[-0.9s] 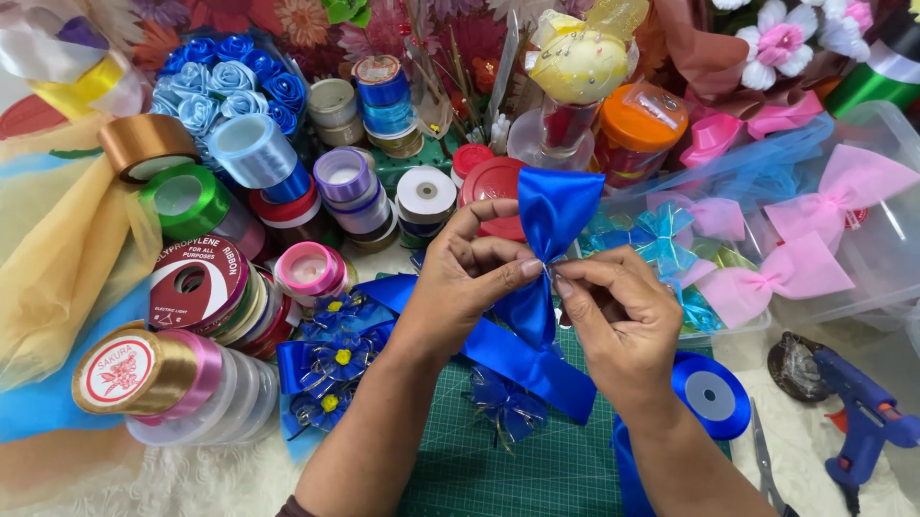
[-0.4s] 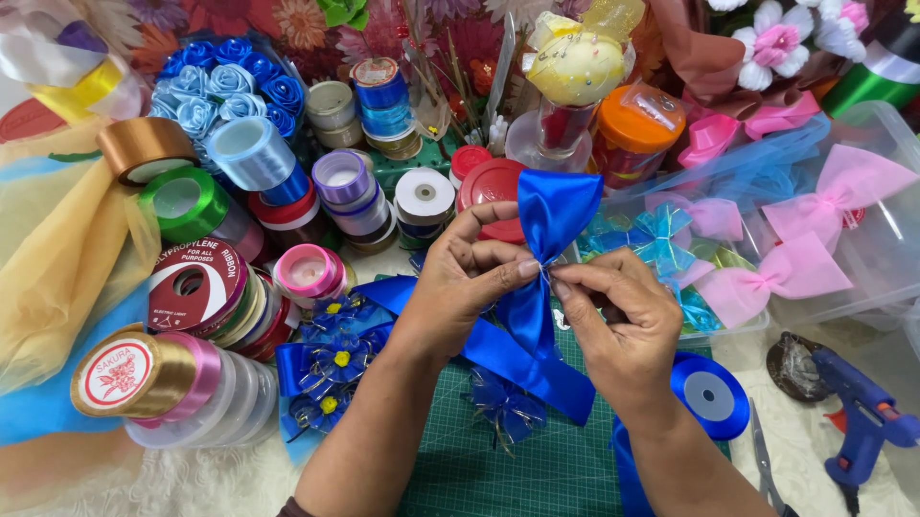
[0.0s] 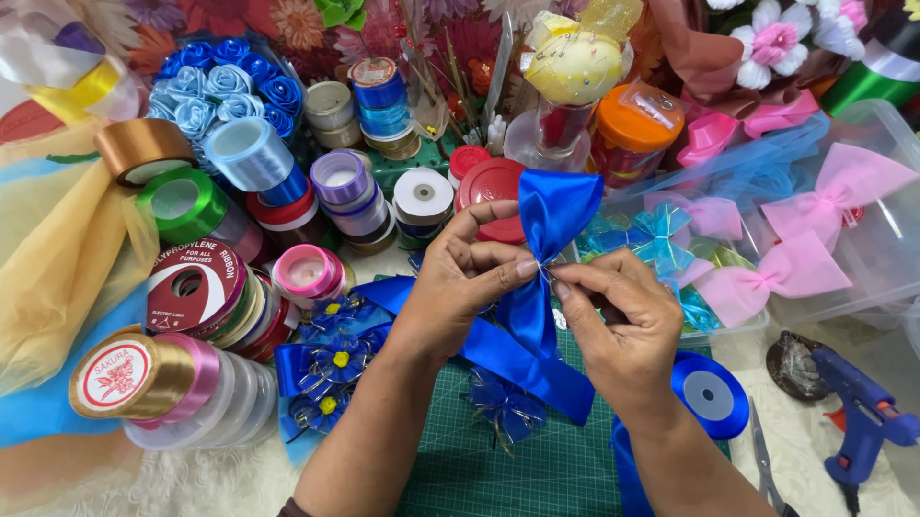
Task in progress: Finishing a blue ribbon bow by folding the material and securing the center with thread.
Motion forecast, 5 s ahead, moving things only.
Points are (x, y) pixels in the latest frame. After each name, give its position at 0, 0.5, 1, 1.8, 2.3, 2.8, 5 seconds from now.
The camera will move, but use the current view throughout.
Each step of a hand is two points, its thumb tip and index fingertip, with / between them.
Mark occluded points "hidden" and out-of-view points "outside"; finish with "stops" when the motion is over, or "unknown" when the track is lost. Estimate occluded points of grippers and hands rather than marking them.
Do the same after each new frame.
blue satin ribbon bow: (543, 260) (545, 264) (545, 266) (569, 275) (499, 226) (481, 219) (419, 188)
white thread with needle: (546, 270) (550, 274) (554, 279) (566, 285) (666, 338) (603, 397) hidden
left hand: (534, 269)/(518, 207) (539, 273)/(517, 206) (540, 276)/(513, 200) (560, 293)/(537, 214) (491, 238)/(455, 178) (476, 226)/(434, 168) (408, 194)/(360, 170)
right hand: (564, 278)/(556, 266) (564, 279)/(558, 272) (562, 291)/(571, 282) (579, 272)/(578, 274) (897, 480)/(876, 437) (872, 453)/(843, 424) unknown

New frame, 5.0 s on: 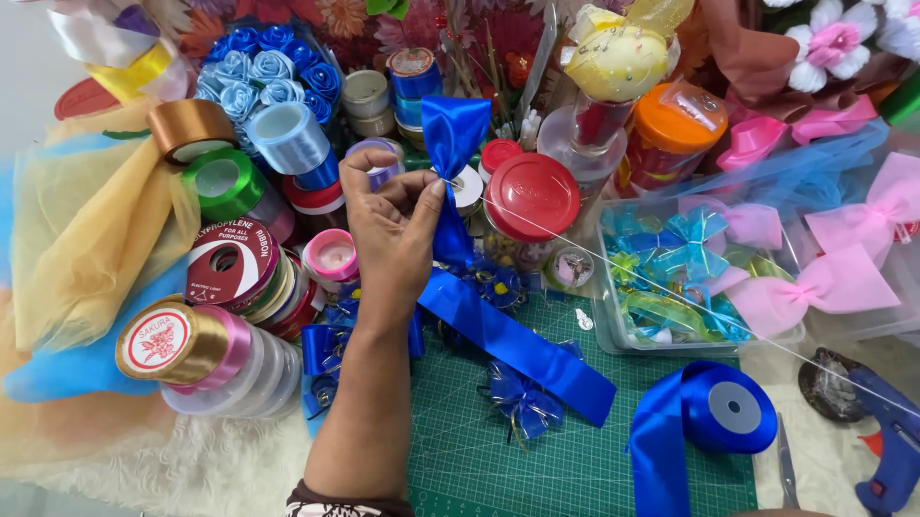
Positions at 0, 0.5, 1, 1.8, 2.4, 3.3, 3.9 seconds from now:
blue satin ribbon bow: (450, 177) (479, 177) (453, 247) (499, 388) (508, 391) (540, 398) (535, 394)
white thread with needle: hidden hidden hidden (645, 483) (643, 482) (660, 488) (663, 489)
black-handled scissors: (788, 477) (788, 477) (788, 477) (782, 513) outside (588, 516) (587, 508)
left hand: (439, 182)/(394, 156) (458, 190)/(483, 188) (436, 257)/(452, 256) (492, 395)/(478, 351) (501, 395)/(476, 342) (531, 404)/(501, 355) (525, 398)/(495, 354)

